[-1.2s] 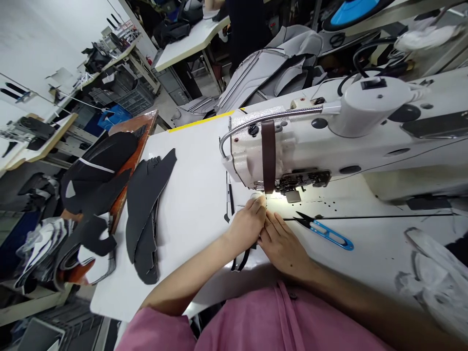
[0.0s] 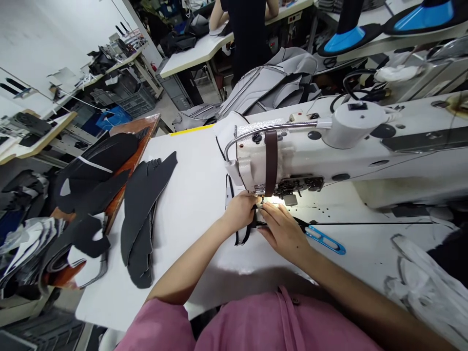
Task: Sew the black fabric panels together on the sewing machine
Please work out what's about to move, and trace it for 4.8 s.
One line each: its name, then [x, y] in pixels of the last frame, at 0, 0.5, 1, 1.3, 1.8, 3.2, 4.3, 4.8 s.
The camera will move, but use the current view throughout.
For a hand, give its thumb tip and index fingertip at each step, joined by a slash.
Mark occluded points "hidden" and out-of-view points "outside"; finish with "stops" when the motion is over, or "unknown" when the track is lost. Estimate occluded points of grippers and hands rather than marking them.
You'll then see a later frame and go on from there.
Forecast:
white-backed sewn panel with black edges: [237, 175] [231, 159] [231, 157] [210, 181] [204, 186] [234, 149] hidden [175, 213]
left hand: [249, 207]/[258, 208] [248, 198]/[249, 195] [245, 198]/[250, 197] [252, 206]/[255, 206] [260, 218]/[258, 209] [248, 206]/[256, 203] unknown
right hand: [262, 225]/[261, 211] [283, 216]/[278, 207] [256, 210]/[249, 207] [271, 216]/[262, 217] [273, 218]/[267, 222] [295, 212]/[289, 206] unknown

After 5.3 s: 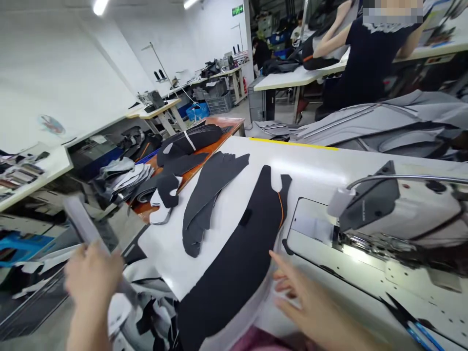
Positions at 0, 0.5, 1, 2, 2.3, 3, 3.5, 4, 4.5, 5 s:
large black panel with orange piping: [238, 261] [241, 249] [259, 283] [285, 296] [287, 299] [287, 299] [289, 296] [288, 292] [284, 277] [301, 233]
curved dark fabric strip: [206, 193] [213, 180] [233, 220] [260, 226] [261, 227] [264, 229] [272, 230] [278, 231] [301, 227] [311, 227]
right hand: [279, 286]/[270, 252] [286, 215]/[281, 210] [315, 274]/[299, 253] [343, 297]/[321, 268] [344, 297]/[322, 268] [345, 299]/[330, 282] [341, 294]/[331, 287] [340, 291]/[329, 274] [335, 290]/[327, 272] [340, 295]/[329, 289]

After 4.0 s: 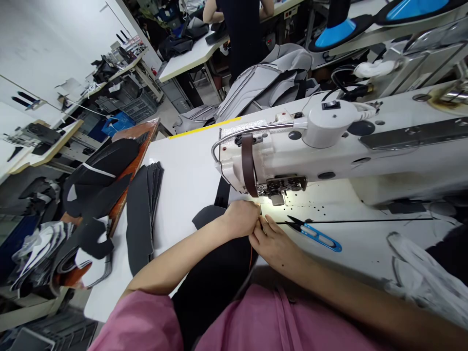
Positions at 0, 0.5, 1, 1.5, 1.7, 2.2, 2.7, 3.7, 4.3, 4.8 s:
large black panel with orange piping: [221, 265] [218, 255] [223, 210] [221, 195] [221, 188] [220, 178] [218, 177] [214, 173] [203, 177] [189, 184]
curved dark fabric strip: [218, 214] [235, 200] [241, 195] [236, 187] [228, 170] [222, 156] [219, 158] [213, 159] [202, 167] [194, 171]
left hand: [257, 216]/[253, 215] [252, 216]/[254, 210] [244, 227]/[255, 209] [247, 221]/[255, 207] [244, 222]/[255, 209] [249, 208]/[253, 206] [248, 210]/[250, 212] [247, 198]/[248, 201] [245, 192]/[246, 196] [177, 194]/[180, 187]
right hand: [258, 238]/[250, 229] [257, 239]/[250, 228] [260, 240]/[254, 240] [261, 243]/[254, 243] [261, 247]/[256, 241] [261, 232]/[253, 220] [254, 241]/[249, 228] [244, 250]/[241, 215] [235, 237]/[239, 205] [220, 222]/[210, 206]

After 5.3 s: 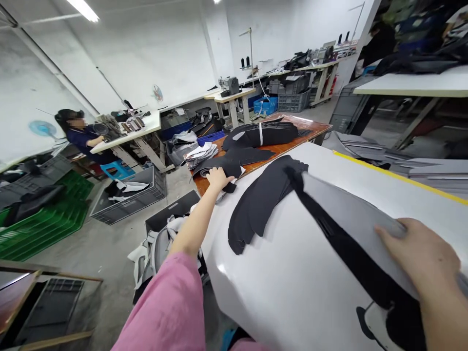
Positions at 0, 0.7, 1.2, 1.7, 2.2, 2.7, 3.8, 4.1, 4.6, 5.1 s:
large black panel with orange piping: [417, 285] [384, 319] [384, 319] [384, 319] [384, 319] [384, 319] [443, 334] [464, 329] outside outside
small notched white-backed fabric piece: [228, 171] [353, 254] [393, 292] [381, 290] [359, 290] [349, 270] outside outside outside outside
small notched white-backed fabric piece: hidden hidden hidden hidden [335, 249] [293, 234] [229, 189] stops
left hand: [233, 177]/[222, 173] [331, 238]/[337, 234] [423, 310]/[389, 290] [387, 317]/[394, 285] [327, 242]/[349, 239] [307, 223]/[309, 209] outside outside outside outside

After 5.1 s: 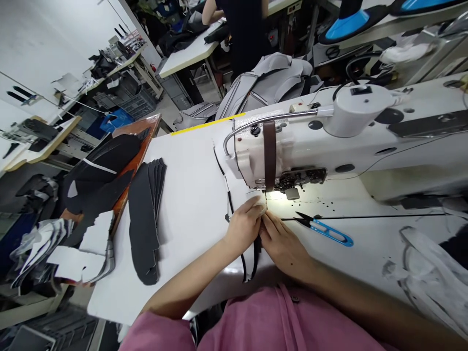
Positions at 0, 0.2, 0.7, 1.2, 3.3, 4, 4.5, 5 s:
large black panel with orange piping: [241, 195] [242, 195] [241, 195] [241, 187] [232, 160] [214, 175] [216, 172] [223, 162]
small notched white-backed fabric piece: [247, 200] [247, 200] [246, 199] [245, 194] [249, 204] [253, 213] [261, 215] [267, 202]
left hand: [260, 213]/[267, 208] [262, 217]/[269, 213] [262, 217]/[267, 219] [257, 205]/[263, 210] [249, 196]/[254, 190] [256, 209]/[260, 204] [264, 209]/[263, 205] [264, 208]/[263, 206]
right hand: [268, 235]/[259, 221] [267, 237]/[260, 223] [268, 238]/[261, 222] [261, 227]/[257, 208] [269, 212]/[260, 206] [276, 214]/[264, 216] [275, 213]/[273, 220] [274, 218]/[266, 220]

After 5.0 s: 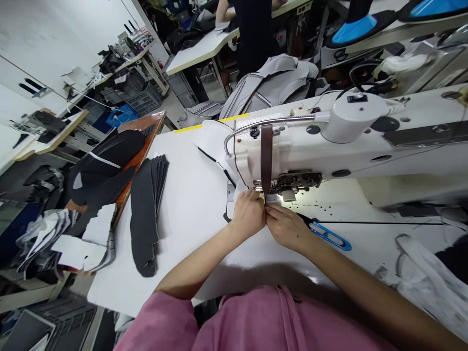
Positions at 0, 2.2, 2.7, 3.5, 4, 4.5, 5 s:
large black panel with orange piping: [223, 161] [91, 157] hidden hidden hidden hidden hidden
large black panel with orange piping: hidden hidden [98, 231] [194, 235] [214, 222] [212, 267] [219, 272]
curved dark fabric strip: [143, 214] [143, 214] [143, 214] [150, 224] [149, 213] [176, 222] [199, 216]
left hand: [261, 208]/[261, 206] [136, 167]/[131, 159] [68, 250]/[54, 245] [162, 198]/[148, 189] [152, 182]/[144, 181] [224, 215]/[234, 205] [242, 220]/[256, 204]

